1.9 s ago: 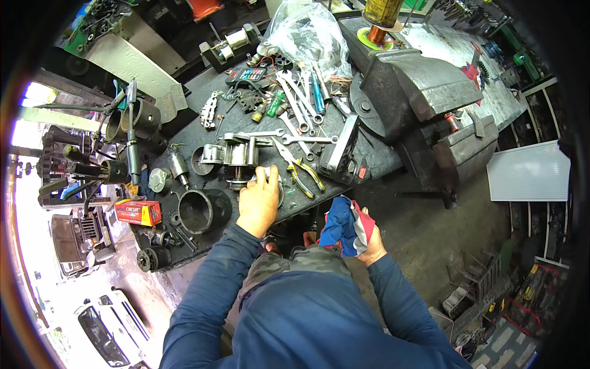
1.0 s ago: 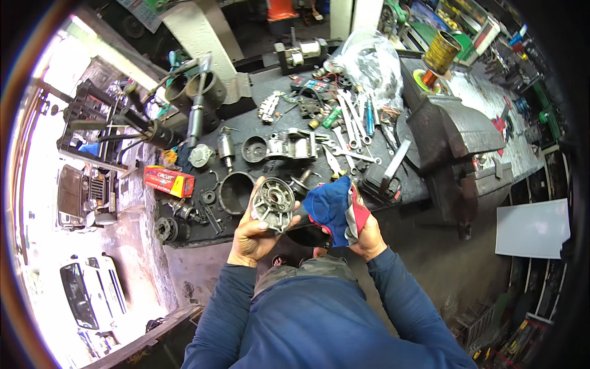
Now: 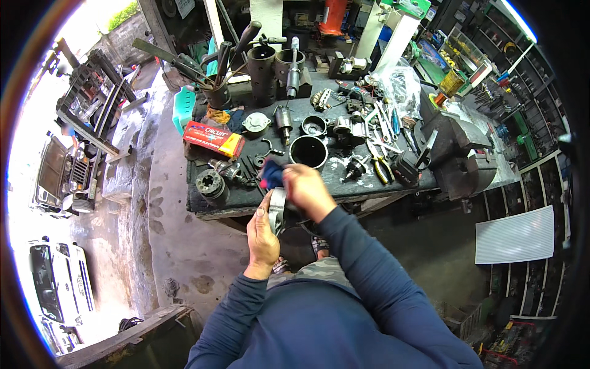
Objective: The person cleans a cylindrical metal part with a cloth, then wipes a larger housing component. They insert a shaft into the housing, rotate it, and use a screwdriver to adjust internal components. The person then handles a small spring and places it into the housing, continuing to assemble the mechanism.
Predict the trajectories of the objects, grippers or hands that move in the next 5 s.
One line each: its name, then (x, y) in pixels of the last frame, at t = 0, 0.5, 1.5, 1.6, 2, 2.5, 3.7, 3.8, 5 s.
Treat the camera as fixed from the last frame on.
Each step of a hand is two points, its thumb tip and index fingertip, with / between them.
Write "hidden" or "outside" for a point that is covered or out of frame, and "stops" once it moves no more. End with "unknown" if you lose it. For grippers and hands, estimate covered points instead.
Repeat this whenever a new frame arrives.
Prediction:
red and blue cloth: (273, 174) (312, 186) (298, 167) (297, 172) (285, 201) (284, 182) (337, 174) (336, 174) (370, 230)
round ribbed metal end cover: (277, 209) (291, 194) (283, 189) (281, 186) (300, 178) hidden (332, 196) (331, 196) (260, 141)
left hand: (257, 206)/(274, 191) (280, 197)/(283, 175) (276, 187)/(267, 176) (272, 186)/(263, 174) (258, 176)/(292, 170) (279, 180)/(298, 167) (332, 216)/(321, 190) (331, 218)/(321, 194) (266, 160)/(251, 147)
right hand: (282, 167)/(277, 175) (321, 152)/(292, 161) (307, 169)/(301, 158) (303, 173)/(298, 162) (298, 215)/(289, 200) (289, 189)/(289, 167) (354, 172)/(322, 163) (351, 172)/(321, 166) (377, 221)/(367, 223)

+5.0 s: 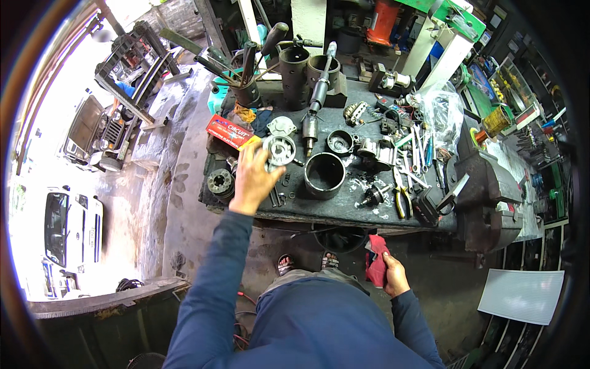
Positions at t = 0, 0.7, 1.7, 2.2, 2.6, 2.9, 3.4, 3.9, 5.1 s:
red and blue cloth: (375, 260) (382, 285) (399, 259) (400, 248) (367, 240) (344, 231) (367, 212) (337, 228) (378, 247)
round ribbed metal end cover: (278, 150) (285, 130) (284, 141) stops
steel shaft with round flange: (374, 196) (374, 196) (374, 196) (373, 191) (373, 224) (361, 211) (315, 215) (305, 219) (361, 211)
left hand: (282, 170)/(269, 154) (289, 144)/(277, 130) (361, 224)/(356, 201) (370, 207)/(362, 185) (364, 248)/(368, 218) (339, 234)/(337, 211) (310, 225)/(310, 196) (296, 226)/(300, 199) (349, 218)/(359, 194)
right hand: (385, 252)/(375, 252) (391, 280)/(383, 276) (416, 246)/(401, 238) (415, 239)/(402, 228) (370, 241)/(351, 217) (340, 225)/(333, 206) (370, 206)/(368, 189) (329, 235)/(334, 214) (382, 211)/(375, 224)

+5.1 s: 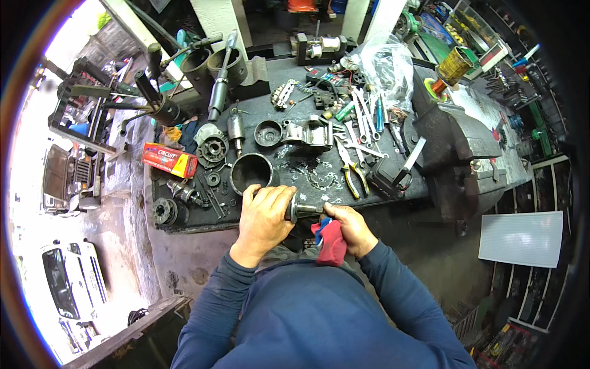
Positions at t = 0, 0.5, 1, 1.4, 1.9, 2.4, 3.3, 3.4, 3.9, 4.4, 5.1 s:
red and blue cloth: (330, 241) (289, 182) (305, 197) (324, 229) (365, 241) (359, 223) (253, 226) (247, 218) (210, 244) (232, 237) (224, 223)
steel shaft with round flange: (300, 208) (299, 190) (298, 173) (316, 184) (321, 178) stops
large cast aluminium housing: (308, 134) (308, 134) (308, 134) (308, 134) (308, 134) (306, 133) (227, 257) (220, 266) (205, 278) (211, 257) (216, 254)
left hand: (290, 217)/(293, 190) (285, 177)/(300, 178) (299, 175)/(308, 174) (326, 204)/(311, 177) (321, 182)/(300, 154) (301, 135)/(282, 118) (226, 276)/(205, 251) (218, 283)/(192, 260) (206, 295)/(172, 267) (187, 257)/(173, 237) (192, 254)/(211, 240)
right hand: (327, 201)/(322, 215) (289, 183)/(300, 156) (297, 192)/(295, 186) (335, 213)/(321, 207) (379, 227)/(369, 218) (383, 207)/(358, 205) (238, 201)/(232, 198) (236, 204)/(228, 203) (208, 245)/(198, 231) (224, 225)/(218, 228) (215, 226)/(208, 205)

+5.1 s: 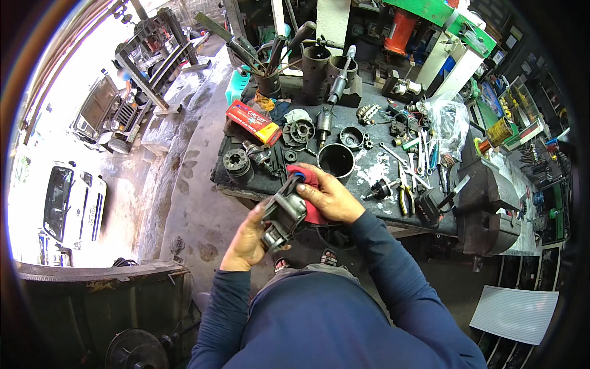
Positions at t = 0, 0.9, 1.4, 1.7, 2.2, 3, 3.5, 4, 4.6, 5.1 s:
red and blue cloth: (305, 187) (314, 198) (305, 198) (290, 198) (292, 198) (306, 180) (316, 180) (288, 214) (285, 224) (293, 215)
large cast aluminium housing: (283, 213) (276, 208) (283, 220) (270, 215) (252, 192) (278, 191) (274, 219) (282, 226) (284, 241) (279, 234)
left hand: (262, 204)/(280, 201) (245, 211)/(269, 202) (254, 222)/(271, 208) (242, 222)/(260, 204) (225, 207)/(247, 183) (244, 219)/(247, 180) (253, 204)/(257, 197) (264, 203)/(265, 197) (263, 205)/(275, 207) (250, 204)/(261, 205)
right hand: (299, 186)/(295, 168) (316, 173)/(307, 185) (307, 200)/(307, 194) (302, 205)/(298, 187) (296, 197)/(281, 196) (295, 186)/(283, 181) (309, 192)/(300, 188) (298, 234)/(293, 223) (294, 240)/(279, 226) (306, 220)/(295, 211)

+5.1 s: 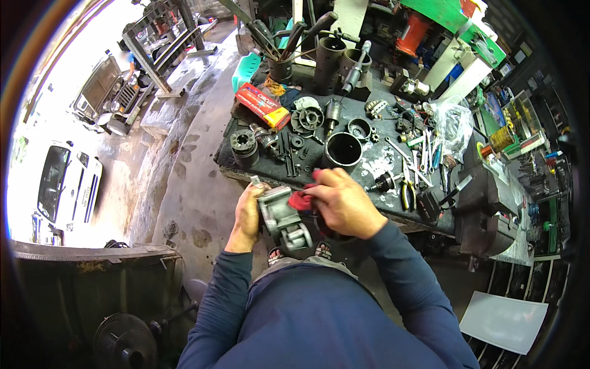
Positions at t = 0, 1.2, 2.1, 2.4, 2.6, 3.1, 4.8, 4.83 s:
red and blue cloth: (303, 196) (325, 172) (307, 178) (258, 192) (298, 197) (423, 144) stops
steel shaft with round flange: (384, 183) (384, 183) (384, 183) (384, 183) (384, 183) hidden (373, 183) (375, 181)
large cast aluminium housing: (283, 218) (291, 183) (246, 210) (249, 211) (276, 199) (332, 176) (387, 203) (385, 202)
left hand: (256, 185)/(267, 187) (247, 181)/(288, 180) (216, 182)/(266, 175) (223, 175)/(262, 160) (249, 178)/(270, 147) (305, 139)/(342, 137) (369, 195)/(369, 167) (369, 195)/(371, 167)
right hand: (314, 204)/(303, 193) (313, 201)/(320, 192) (297, 174)/(297, 168) (268, 203)/(268, 178) (312, 186)/(304, 180) (391, 195)/(396, 142) (407, 202)/(389, 191) (404, 200)/(385, 189)

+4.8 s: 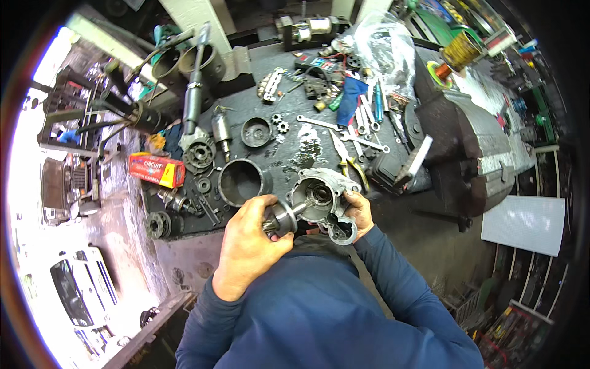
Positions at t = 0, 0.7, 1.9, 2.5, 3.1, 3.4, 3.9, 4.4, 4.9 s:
steel shaft with round flange: (283, 217) (287, 204) (304, 175) (298, 176) (292, 178) stops
large cast aluminium housing: (324, 201) (322, 197) (361, 206) (256, 198) (221, 227) (215, 229) (224, 224) (221, 216) (213, 201)
left hand: (285, 233)/(272, 198) (293, 217)/(280, 184) (308, 190)/(296, 169) (200, 191)/(245, 168) (203, 237)/(217, 192) (203, 243)/(212, 193) (214, 226)/(227, 189) (205, 222)/(224, 179) (164, 193)/(197, 171)
right hand: (346, 192)/(322, 179) (342, 177)/(312, 175) (386, 193)/(361, 184) (287, 176)/(295, 148) (263, 250)/(263, 230) (245, 243)/(251, 242) (258, 245)/(261, 242) (255, 244)/(261, 245) (278, 236)/(264, 189)

